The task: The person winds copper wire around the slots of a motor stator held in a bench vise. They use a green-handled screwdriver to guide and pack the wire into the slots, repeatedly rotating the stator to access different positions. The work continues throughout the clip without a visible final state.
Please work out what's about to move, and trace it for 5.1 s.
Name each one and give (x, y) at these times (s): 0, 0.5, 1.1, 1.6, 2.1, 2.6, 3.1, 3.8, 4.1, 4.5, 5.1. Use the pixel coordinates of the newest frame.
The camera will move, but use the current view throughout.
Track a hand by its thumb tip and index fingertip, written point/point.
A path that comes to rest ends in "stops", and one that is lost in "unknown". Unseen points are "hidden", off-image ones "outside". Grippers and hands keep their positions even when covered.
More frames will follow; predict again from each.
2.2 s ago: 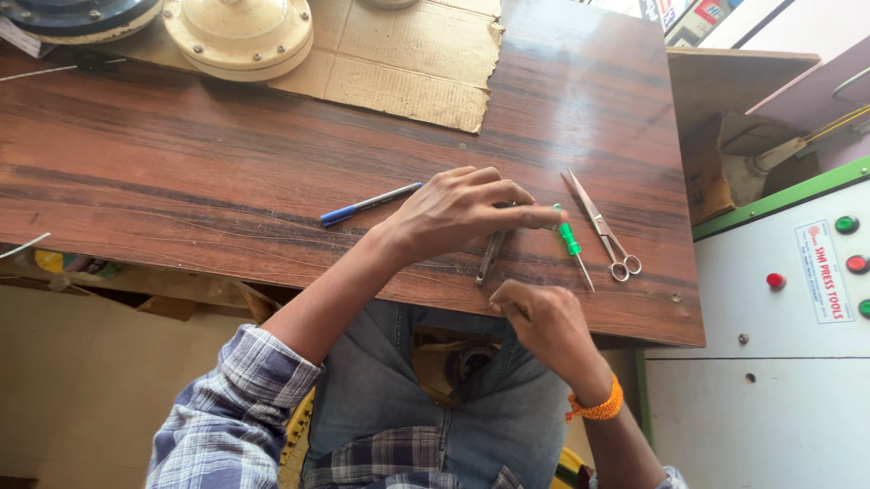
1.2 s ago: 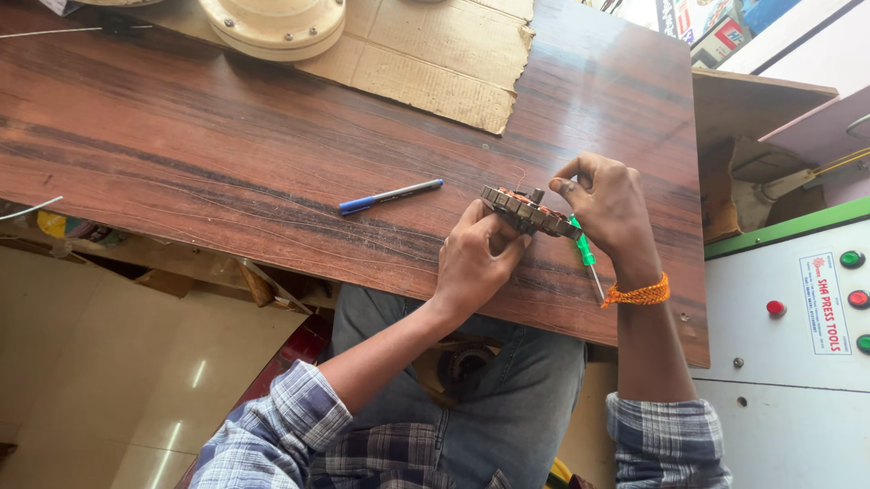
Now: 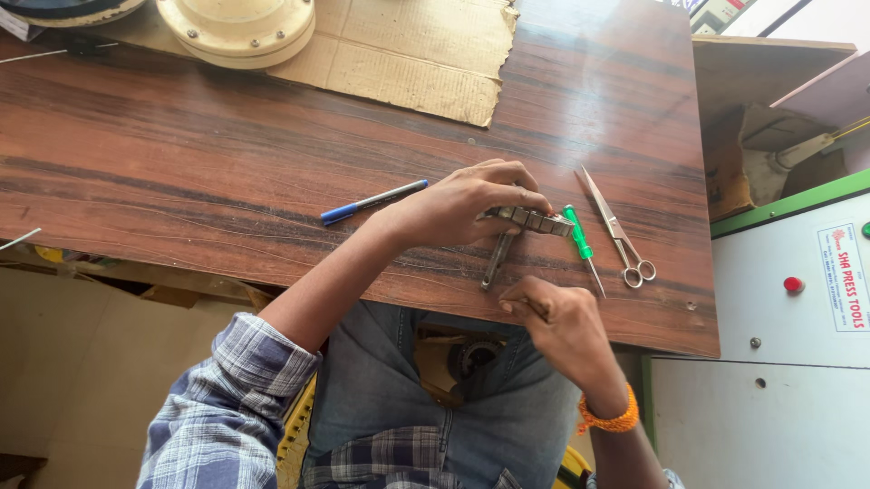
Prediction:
left hand: (518, 236)/(554, 214) (497, 272)/(520, 269) (509, 250)/(506, 254) (523, 250)/(530, 215) (521, 232)/(561, 178) (503, 258)/(516, 256) (518, 257)/(510, 257) (509, 236)/(508, 237) (525, 244)/(539, 228) (517, 235)/(563, 171) (520, 235)/(557, 160)
right hand: (509, 304)/(511, 299) (525, 346)/(521, 338) (539, 183)/(543, 181) (591, 193)/(594, 192) (595, 298)/(594, 295) (513, 337)/(510, 332) (547, 184)/(554, 185) (544, 167)/(550, 169) (582, 187)/(586, 185) (640, 245)/(640, 247) (598, 266)/(594, 256)

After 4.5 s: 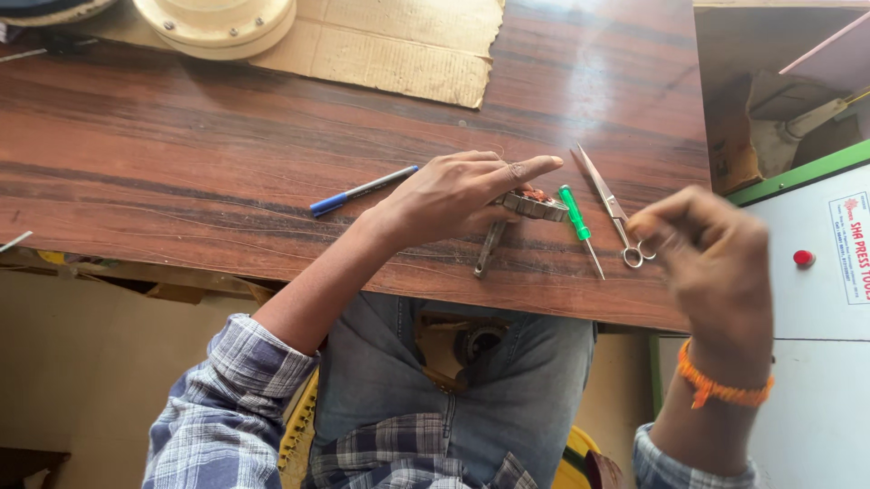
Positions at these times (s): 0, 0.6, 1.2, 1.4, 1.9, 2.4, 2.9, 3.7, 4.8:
left hand: (511, 219)/(555, 149) (514, 218)/(548, 139) (509, 220)/(550, 140) (509, 224)/(548, 139) (511, 222)/(540, 142) (508, 222)/(544, 161) (482, 233)/(507, 228) (513, 230)/(506, 229) (513, 222)/(546, 172)
right hand: (636, 223)/(637, 226) (593, 247)/(591, 236) (532, 242)/(545, 231) (540, 239)/(555, 231) (537, 239)/(541, 223) (526, 244)/(527, 222) (486, 262)/(482, 242) (544, 175)/(546, 173) (585, 221)/(580, 218)

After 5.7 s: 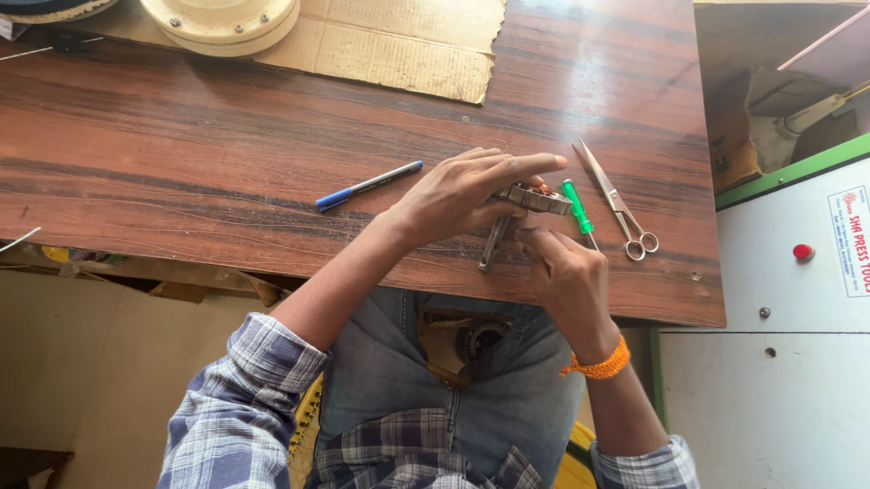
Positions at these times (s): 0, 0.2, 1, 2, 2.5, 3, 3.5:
motor stator with copper windings and shaft: (529, 198) (529, 199) (509, 189) (535, 200) stops
left hand: (521, 219)/(557, 156) (509, 231)/(545, 222) (511, 221)/(502, 222) (524, 219)/(570, 154) (525, 218)/(564, 154) (525, 217)/(565, 144) (527, 214)/(571, 159)
right hand: (530, 241)/(521, 232) (523, 249)/(514, 243) (534, 165)/(532, 163) (603, 201)/(601, 200) (549, 233)/(545, 224) (568, 229)/(562, 218) (532, 227)/(523, 216)

